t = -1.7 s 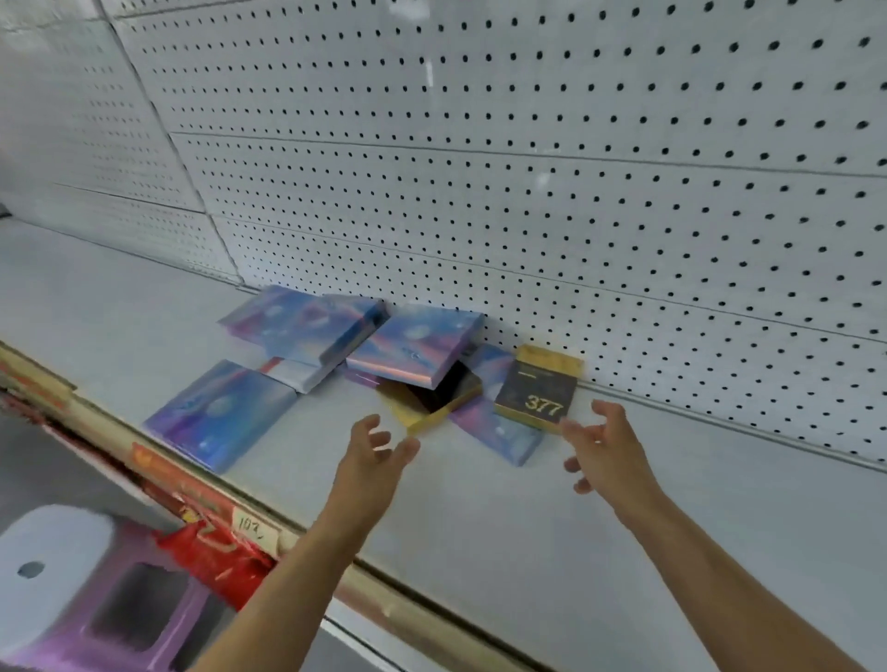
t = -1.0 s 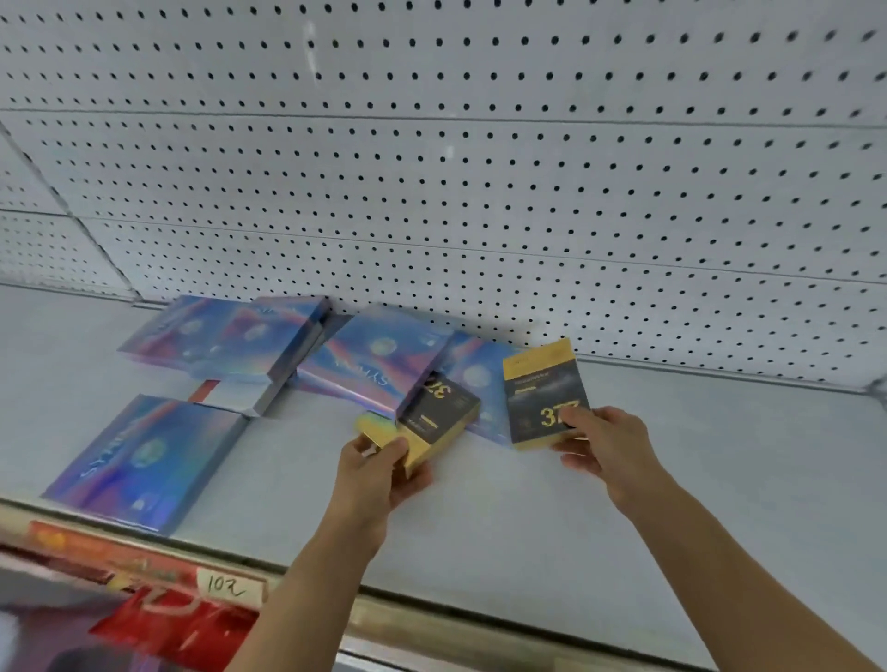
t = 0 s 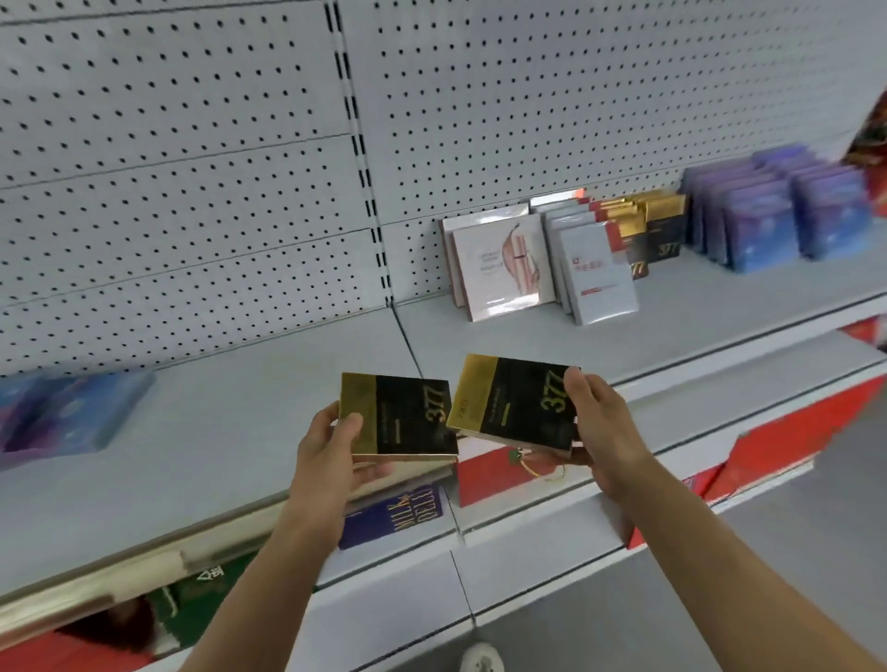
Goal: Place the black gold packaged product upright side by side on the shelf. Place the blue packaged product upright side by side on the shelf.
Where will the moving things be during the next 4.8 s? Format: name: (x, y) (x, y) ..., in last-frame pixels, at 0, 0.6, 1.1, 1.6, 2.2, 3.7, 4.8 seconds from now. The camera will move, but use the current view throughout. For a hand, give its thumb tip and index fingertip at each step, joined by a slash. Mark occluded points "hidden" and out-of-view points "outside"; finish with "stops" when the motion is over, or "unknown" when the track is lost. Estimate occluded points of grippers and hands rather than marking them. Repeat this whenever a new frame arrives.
black and gold 377 box: (516, 402) (682, 306) (719, 244) (679, 230) stops
black and gold 377 box: (398, 417) (571, 313) (628, 260) (657, 243) (678, 236) (631, 247) (631, 247)
left hand: (357, 410)/(347, 400) (541, 283)/(542, 287) (600, 227)/(601, 233) (636, 213)/(634, 220) (671, 205)/(665, 208) (685, 266)/(659, 227) (527, 498)/(469, 482)
right hand: (571, 367)/(558, 379) (722, 295)/(714, 302) (718, 276)/(715, 263) (690, 246)/(687, 234) (695, 216)/(691, 203) (668, 262)/(654, 234) (536, 467)/(512, 443)

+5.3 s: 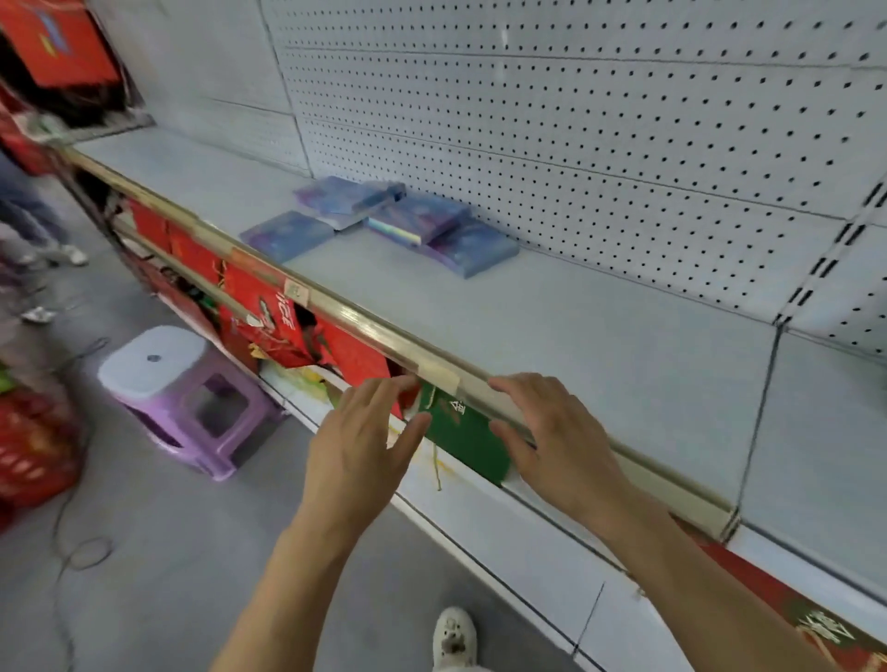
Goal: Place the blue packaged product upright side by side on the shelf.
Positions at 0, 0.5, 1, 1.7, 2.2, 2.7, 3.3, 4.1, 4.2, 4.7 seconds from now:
blue holographic SYRINX box: (417, 216) (417, 216) (417, 216) (404, 208) (452, 253) (607, 425) outside outside outside outside
blue holographic SYRINX box: (471, 247) (471, 247) (471, 247) (472, 239) (540, 273) (731, 446) outside outside hidden hidden
left hand: (426, 415)/(412, 383) (362, 284)/(358, 266) (379, 225)/(372, 203) (387, 205)/(387, 203) (440, 213)/(451, 221) (647, 361)/(644, 377) outside outside outside unknown
right hand: (495, 422)/(489, 387) (421, 280)/(421, 266) (456, 249)/(462, 257) (472, 248)/(471, 250) (540, 298)/(539, 299) (681, 511)/(703, 512) outside unknown

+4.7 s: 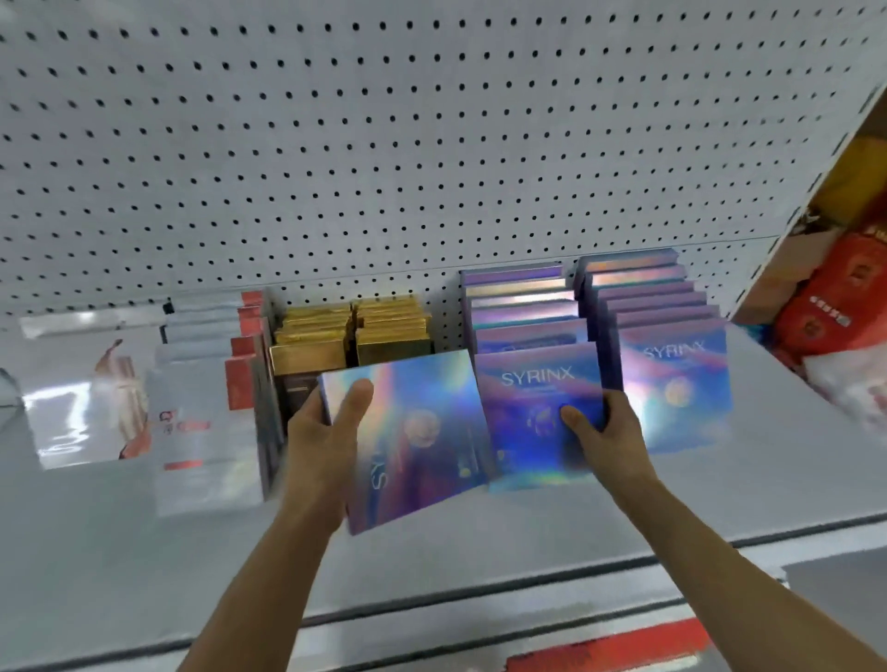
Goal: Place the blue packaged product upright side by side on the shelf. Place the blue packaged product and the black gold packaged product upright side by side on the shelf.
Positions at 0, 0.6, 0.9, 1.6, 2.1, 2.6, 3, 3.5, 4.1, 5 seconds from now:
blue holographic SYRINX box: (410, 438) (494, 434) (583, 432) (677, 405) (665, 407) stops
left hand: (362, 379)/(369, 382) (471, 362)/(473, 363) (594, 378)/(576, 360) (574, 474)/(544, 376) (557, 462)/(525, 403) outside/(124, 621) outside outside outside outside
right hand: (566, 410)/(584, 402) (505, 413)/(518, 351) (593, 421)/(618, 410) (677, 399)/(729, 367) (590, 469)/(598, 417) outside/(173, 620) outside outside outside outside

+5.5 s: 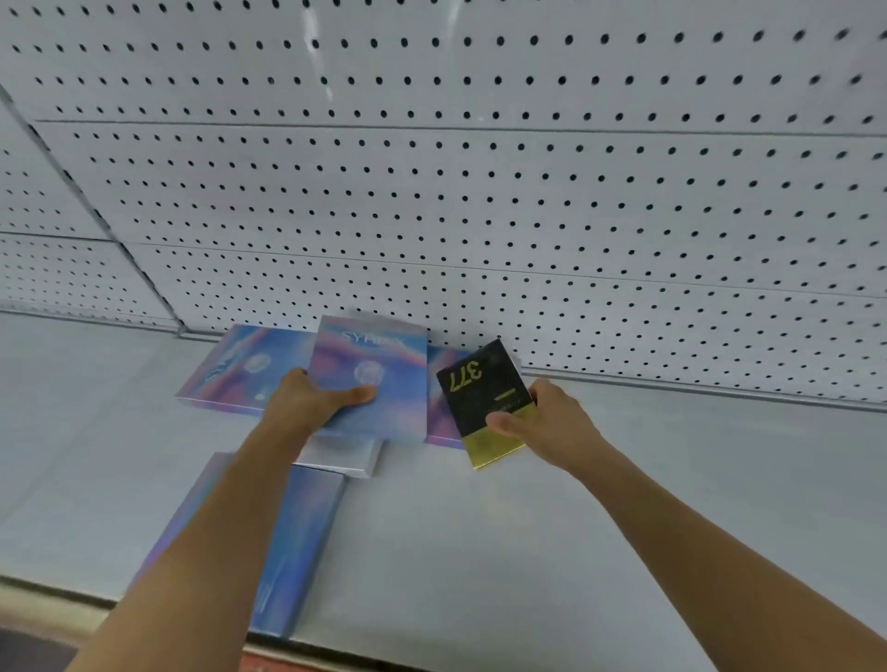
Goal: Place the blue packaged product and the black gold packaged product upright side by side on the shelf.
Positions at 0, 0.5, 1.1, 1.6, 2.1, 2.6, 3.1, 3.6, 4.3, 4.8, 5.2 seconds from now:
blue holographic SYRINX box: (369, 378) (605, 489) outside outside outside outside outside outside outside outside outside
black and gold 377 box: (488, 403) (789, 542) outside outside outside outside outside outside stops
left hand: (380, 383)/(327, 391) (601, 511)/(557, 501) outside outside outside outside outside outside outside outside unknown
right hand: (485, 416)/(517, 402) (842, 561)/(821, 540) outside unknown

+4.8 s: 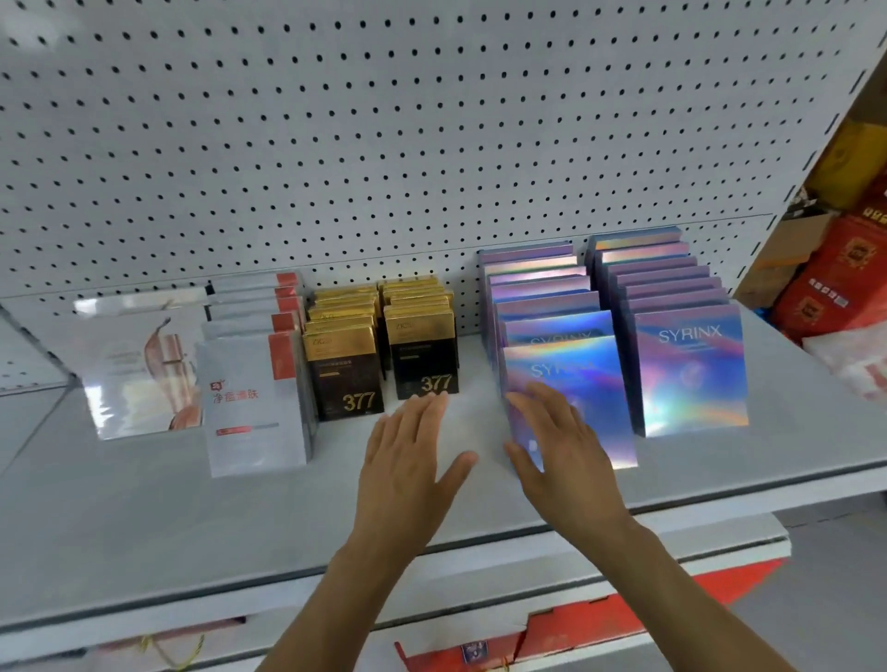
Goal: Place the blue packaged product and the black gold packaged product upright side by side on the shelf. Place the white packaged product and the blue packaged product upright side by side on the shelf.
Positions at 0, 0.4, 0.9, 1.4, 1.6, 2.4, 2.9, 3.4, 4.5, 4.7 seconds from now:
left hand: (477, 449)/(442, 392) (171, 574)/(159, 519) outside outside outside outside outside outside outside outside
right hand: (508, 446)/(512, 405) (218, 548)/(228, 501) outside outside outside outside outside outside outside outside

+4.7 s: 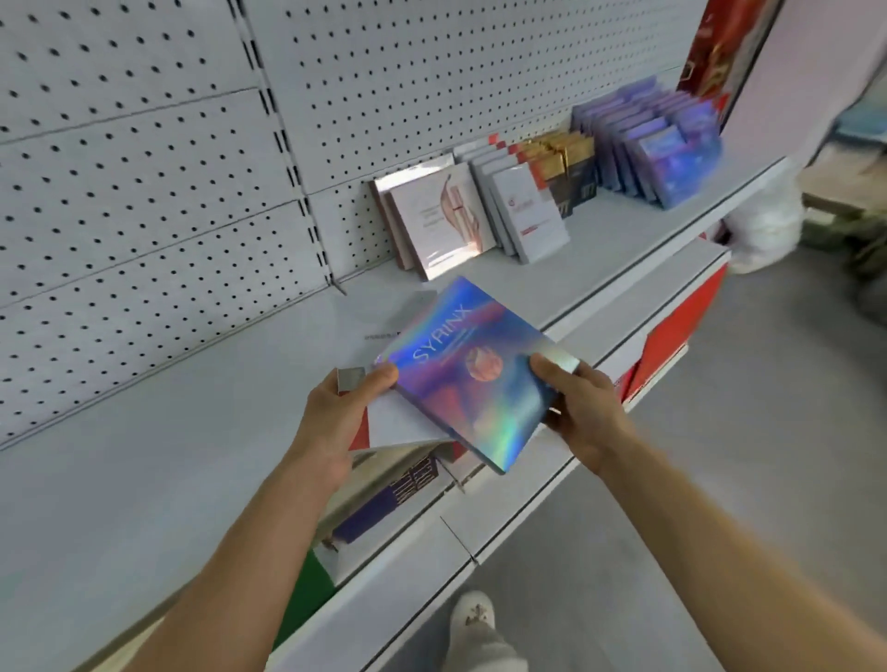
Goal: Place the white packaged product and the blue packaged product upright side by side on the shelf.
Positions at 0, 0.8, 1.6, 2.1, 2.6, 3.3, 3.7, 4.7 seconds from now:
white box with red corner: (388, 402) (579, 219) (667, 162) (686, 150) (679, 147) (631, 155) (570, 187) (549, 215)
blue holographic SYRINX box: (475, 371) (654, 243) (721, 171) (711, 152) (696, 162) stops
left hand: (398, 371)/(386, 372) (586, 212)/(575, 212) (668, 159)/(655, 156) (692, 145)/(674, 145) (689, 152)/(669, 144) (642, 158)/(638, 139) (561, 170)/(543, 150) (591, 228)/(547, 211)
right hand: (529, 363)/(529, 362) (683, 200)/(676, 223) (750, 134)/(750, 149) (733, 116)/(737, 132) (712, 131)/(715, 114) (637, 143)/(632, 130) (589, 190)/(586, 189) (597, 233)/(584, 211)

